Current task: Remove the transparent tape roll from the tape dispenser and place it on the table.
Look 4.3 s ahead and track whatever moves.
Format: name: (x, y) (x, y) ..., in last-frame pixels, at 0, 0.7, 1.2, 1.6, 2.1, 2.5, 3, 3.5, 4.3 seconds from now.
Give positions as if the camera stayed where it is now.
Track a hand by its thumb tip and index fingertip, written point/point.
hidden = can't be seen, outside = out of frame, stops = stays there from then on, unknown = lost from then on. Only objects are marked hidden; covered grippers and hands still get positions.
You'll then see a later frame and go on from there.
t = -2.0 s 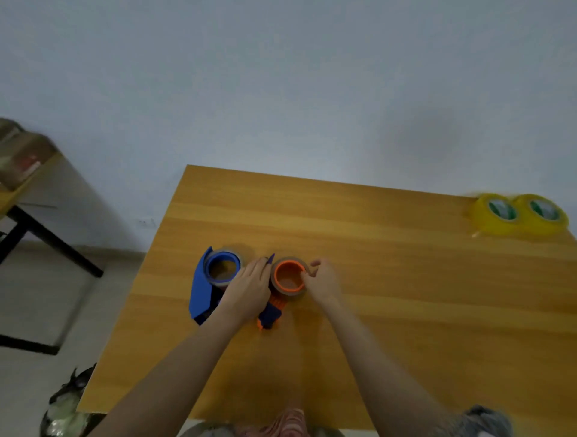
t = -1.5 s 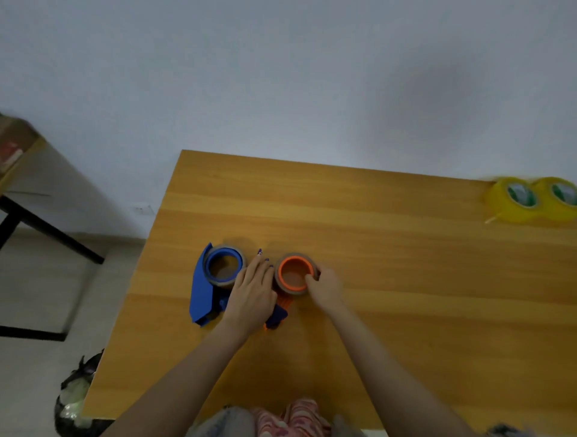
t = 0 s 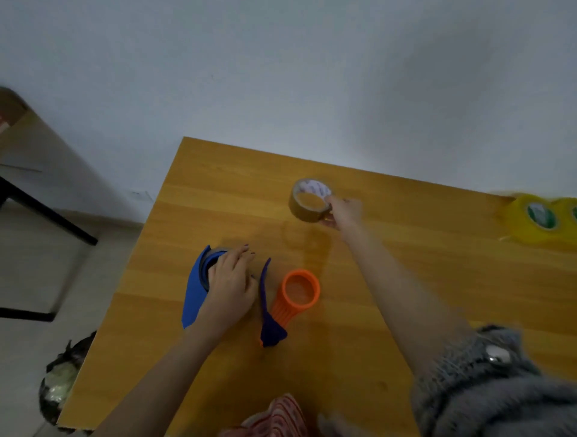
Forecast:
brown tape roll: (310, 200) (314, 177) stops
brown tape roll: (222, 268) (222, 268) (222, 268) (222, 268) (221, 279) (222, 278) (223, 276) (222, 275) (239, 203)
blue tape dispenser: (198, 288) (213, 280) (210, 289) (208, 291) (198, 302) (200, 301) (191, 299) (194, 299) (192, 294)
left hand: (251, 273)/(254, 252) (212, 267)/(223, 258) (202, 263)/(191, 239) (199, 276)/(199, 270) (195, 281)/(198, 274) (199, 270)/(194, 267) (187, 266)/(191, 240) (194, 264)/(195, 264) (214, 188)/(211, 187)
right hand: (325, 199)/(326, 202) (320, 183)/(327, 183) (267, 215)/(268, 210) (245, 239)/(250, 230) (229, 276)/(240, 258) (230, 267)/(237, 261) (233, 266)/(239, 259) (230, 262)/(240, 255) (247, 194)/(247, 209)

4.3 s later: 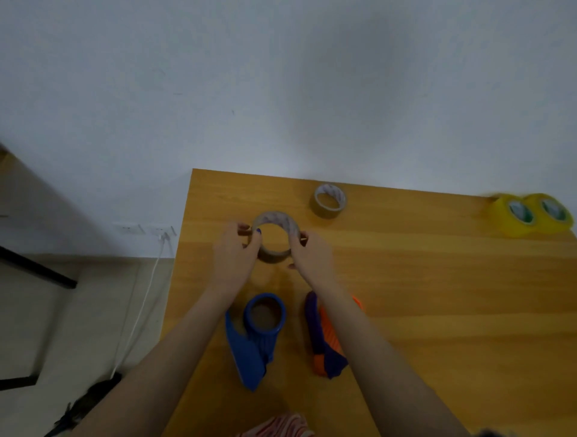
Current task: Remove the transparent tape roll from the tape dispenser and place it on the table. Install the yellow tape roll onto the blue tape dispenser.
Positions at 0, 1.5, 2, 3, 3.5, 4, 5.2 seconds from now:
brown tape roll: (275, 237) (276, 199) stops
left hand: (259, 228)/(251, 226) (233, 302)/(235, 285) (234, 317)/(214, 287) (361, 313)/(343, 285) (436, 335)/(414, 316) (502, 344)/(476, 322) (569, 315)/(540, 299)
right hand: (289, 229)/(288, 243) (324, 253)/(323, 248) (356, 309)/(337, 294) (375, 311)/(368, 297) (440, 327)/(429, 309) (509, 327)/(494, 313) outside/(562, 302)

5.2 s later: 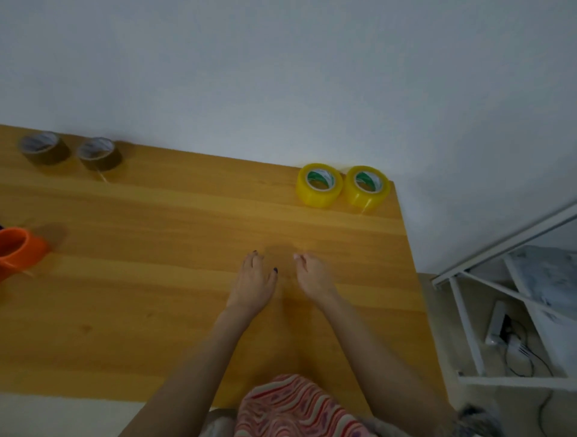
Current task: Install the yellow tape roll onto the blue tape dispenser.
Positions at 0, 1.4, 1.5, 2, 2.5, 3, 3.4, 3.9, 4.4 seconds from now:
yellow tape roll: (319, 185) (314, 203) (312, 213) (305, 238) (279, 242) (181, 246) (94, 232) outside outside
left hand: (274, 268)/(262, 253) (278, 245)/(267, 236) (281, 247)/(270, 238) (292, 255)/(279, 240) (260, 245)/(248, 239) (159, 252)/(154, 243) (72, 239)/(66, 232) outside outside
right hand: (296, 253)/(295, 261) (306, 222)/(308, 205) (300, 229)/(305, 218) (315, 237)/(329, 227) (293, 238)/(309, 227) (197, 234)/(222, 220) (108, 217)/(139, 207) outside/(37, 213) outside

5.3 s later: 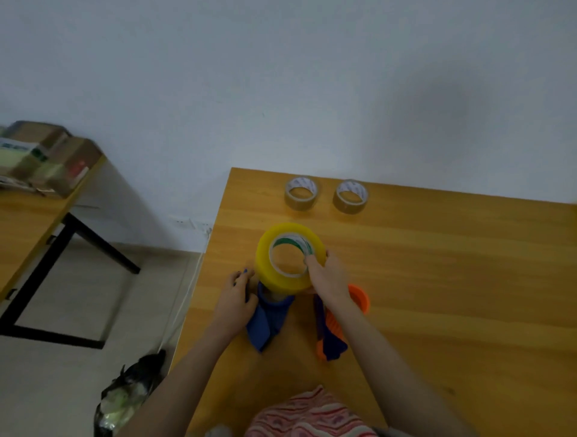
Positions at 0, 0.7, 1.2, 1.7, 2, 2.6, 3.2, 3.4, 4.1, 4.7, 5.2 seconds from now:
blue tape dispenser: (267, 317) (261, 326) (255, 326) (246, 294) (257, 275) (266, 273) (269, 277) (264, 276) (245, 255) (228, 269) (194, 293)
yellow tape roll: (290, 258) (269, 253) (265, 255) (265, 255) (265, 255) (265, 255) (265, 255) (265, 255) (265, 255) (265, 255) (270, 258)
left hand: (253, 290)/(250, 268) (250, 305)/(253, 286) (239, 305)/(249, 280) (234, 271)/(245, 227) (241, 245)/(245, 235) (246, 227)/(261, 242) (249, 234)/(259, 251) (245, 230)/(256, 246) (177, 201)/(206, 213) (207, 264)/(220, 258) (175, 291)/(180, 287)
right hand: (304, 252)/(316, 250) (286, 253)/(294, 263) (274, 268)/(275, 257) (251, 250)/(257, 254) (267, 234)/(269, 235) (282, 222)/(293, 238) (287, 228)/(296, 241) (281, 228)/(286, 240) (291, 218)/(292, 235) (282, 234)/(274, 248) (291, 252)/(293, 255)

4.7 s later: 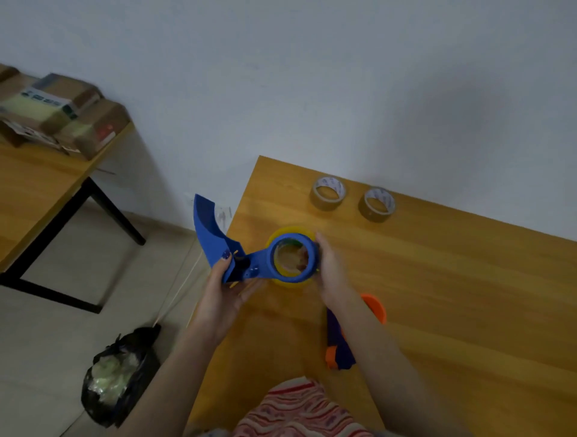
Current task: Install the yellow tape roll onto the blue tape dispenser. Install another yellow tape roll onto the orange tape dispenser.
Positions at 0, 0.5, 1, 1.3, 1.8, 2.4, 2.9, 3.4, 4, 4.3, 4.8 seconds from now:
blue tape dispenser: (251, 261) (212, 280) (219, 279) (231, 275) (234, 278) (244, 294) (251, 293) (264, 295) (239, 286) stops
yellow tape roll: (292, 255) (293, 256) (301, 237) (284, 261) (278, 271) (282, 287) (281, 295) (281, 299) stops
left hand: (234, 253)/(246, 249) (196, 275)/(201, 272) (204, 270)/(205, 273) (225, 265)/(228, 268) (227, 268)/(232, 268) (239, 291)/(237, 295) (258, 292)/(235, 283) (273, 287)/(240, 257) (325, 266)/(313, 240) (380, 285)/(370, 259) (458, 326)/(443, 299)
right hand: (312, 234)/(303, 248) (311, 252)/(313, 256) (316, 228)/(322, 216) (299, 243)/(303, 224) (288, 250)/(293, 240) (288, 272)/(290, 247) (285, 280)/(285, 252) (284, 285)/(286, 257) (339, 252)/(339, 244) (396, 276)/(390, 266) (476, 321)/(462, 310)

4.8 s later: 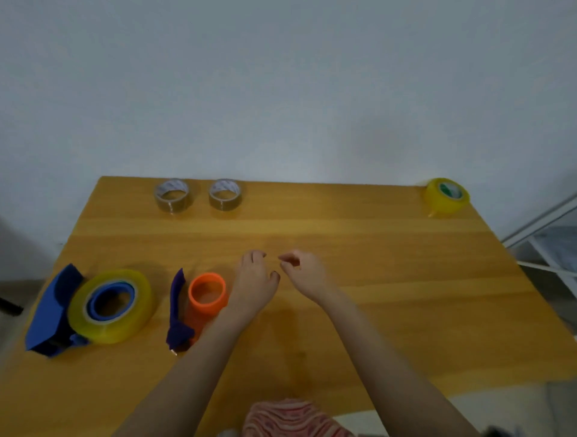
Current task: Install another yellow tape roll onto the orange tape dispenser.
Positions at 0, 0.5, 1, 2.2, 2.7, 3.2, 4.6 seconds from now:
yellow tape roll: (446, 196) (446, 196) (446, 196) (438, 218) (414, 250) (408, 249) (255, 290)
left hand: (273, 270)/(262, 252) (341, 259)/(330, 244) (413, 236)/(398, 223) (418, 239)/(403, 234) (413, 246)/(390, 240) (406, 244)/(388, 244) (238, 289)/(219, 286)
right hand: (282, 260)/(278, 257) (372, 252)/(366, 250) (428, 227)/(422, 227) (434, 219)/(430, 223) (430, 245)/(435, 233) (425, 239)/(427, 229) (266, 283)/(276, 281)

